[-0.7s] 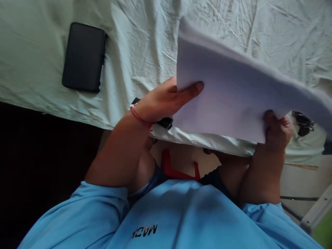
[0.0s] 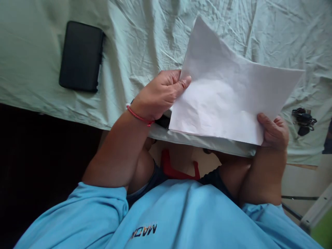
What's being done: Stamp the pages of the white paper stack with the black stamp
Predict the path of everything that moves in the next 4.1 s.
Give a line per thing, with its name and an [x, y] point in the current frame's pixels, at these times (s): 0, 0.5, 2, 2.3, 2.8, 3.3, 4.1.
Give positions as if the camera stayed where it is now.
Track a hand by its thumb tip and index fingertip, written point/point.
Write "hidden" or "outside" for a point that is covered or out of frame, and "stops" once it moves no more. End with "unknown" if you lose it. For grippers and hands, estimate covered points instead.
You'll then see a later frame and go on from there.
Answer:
white paper stack: [228, 93] [233, 104] [229, 101] [230, 101] [230, 99] [231, 96] [233, 93]
long black stapler (stamp): [162, 122] [162, 122] [162, 122] [162, 122] [162, 122] [162, 122] [152, 112]
right hand: [259, 113]/[259, 111] [253, 118]/[256, 112] [247, 118]/[251, 115] [248, 117]/[251, 116] [247, 116]/[251, 115] [248, 116]/[251, 113] [249, 114]/[253, 112]

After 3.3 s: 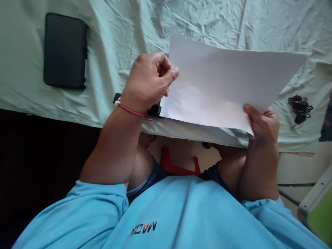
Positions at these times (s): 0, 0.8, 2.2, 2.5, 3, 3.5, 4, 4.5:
white paper stack: [224, 86] [227, 83] [227, 88] [231, 89] [226, 97] [239, 90] [238, 91] [239, 82]
long black stapler (stamp): [153, 110] [142, 105] [163, 106] [169, 106] [157, 100] [166, 104] stops
left hand: [178, 71]/[173, 79] [153, 115]/[160, 97] [171, 86]/[170, 94] [171, 84]/[173, 88] [172, 75]/[165, 82] [197, 76]/[187, 81] [195, 85]/[188, 91] [196, 80]/[187, 88]
right hand: [243, 106]/[247, 103] [244, 104]/[249, 102] [244, 107]/[248, 103] [246, 106]/[250, 102] [249, 109]/[253, 104] [260, 108]/[264, 106] [256, 111]/[260, 108] [261, 109]/[264, 108]

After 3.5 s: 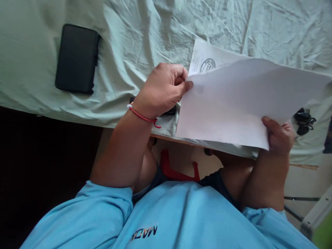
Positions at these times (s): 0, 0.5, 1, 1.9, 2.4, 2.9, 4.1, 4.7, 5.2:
white paper stack: [241, 100] [240, 101] [241, 93] [247, 88] [248, 87] [249, 86] [253, 82] stops
left hand: [200, 87]/[191, 91] [198, 95]/[191, 99] [199, 90]/[190, 97] [198, 87]/[185, 103] [198, 92]/[186, 101] [193, 103]/[181, 107] [196, 98]/[187, 102] [193, 100]/[185, 109] [194, 103]/[188, 109]
right hand: [262, 118]/[266, 116] [258, 120]/[262, 118] [263, 119]/[266, 118] [265, 117]/[268, 115] [265, 117]/[268, 114] [267, 117]/[270, 114] [270, 118]/[274, 113] stops

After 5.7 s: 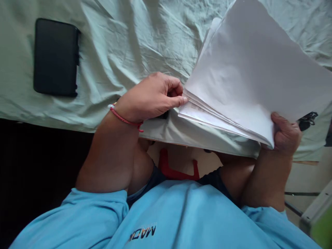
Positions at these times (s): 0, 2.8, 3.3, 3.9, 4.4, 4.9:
white paper stack: [254, 75] hidden [235, 141] [259, 68] stops

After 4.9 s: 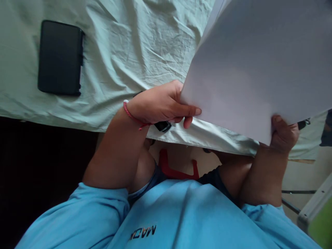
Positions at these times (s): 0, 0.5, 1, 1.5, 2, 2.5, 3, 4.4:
white paper stack: [257, 69] [251, 76] [245, 88] [249, 84] [244, 90] [239, 91] [239, 93] [239, 90]
long black stapler (stamp): [161, 125] [161, 125] [161, 125] [163, 108] [162, 106] [162, 105] [175, 113] [142, 98]
left hand: [204, 113]/[186, 125] [211, 106]/[189, 123] [176, 124]/[180, 112] [174, 117]/[175, 113] [172, 114]/[171, 108] [171, 114]/[172, 106] [186, 86]/[180, 91] [155, 72]/[151, 23]
right hand: [273, 117]/[279, 114] [262, 119]/[270, 115] [252, 119]/[260, 116] [258, 119]/[266, 117] [253, 120]/[260, 114] [249, 119]/[254, 114] [247, 118]/[252, 114] [250, 120]/[257, 114]

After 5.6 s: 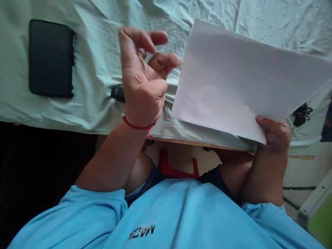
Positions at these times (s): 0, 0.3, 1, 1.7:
white paper stack: [241, 82] [245, 81] [246, 94] [257, 86]
left hand: [171, 83]/[165, 48] [187, 88]/[190, 52] [207, 94]/[196, 105] [215, 109]/[199, 109]
right hand: [256, 118]/[264, 114] [258, 119]/[268, 116] [267, 114]/[266, 114] [274, 113]/[277, 110]

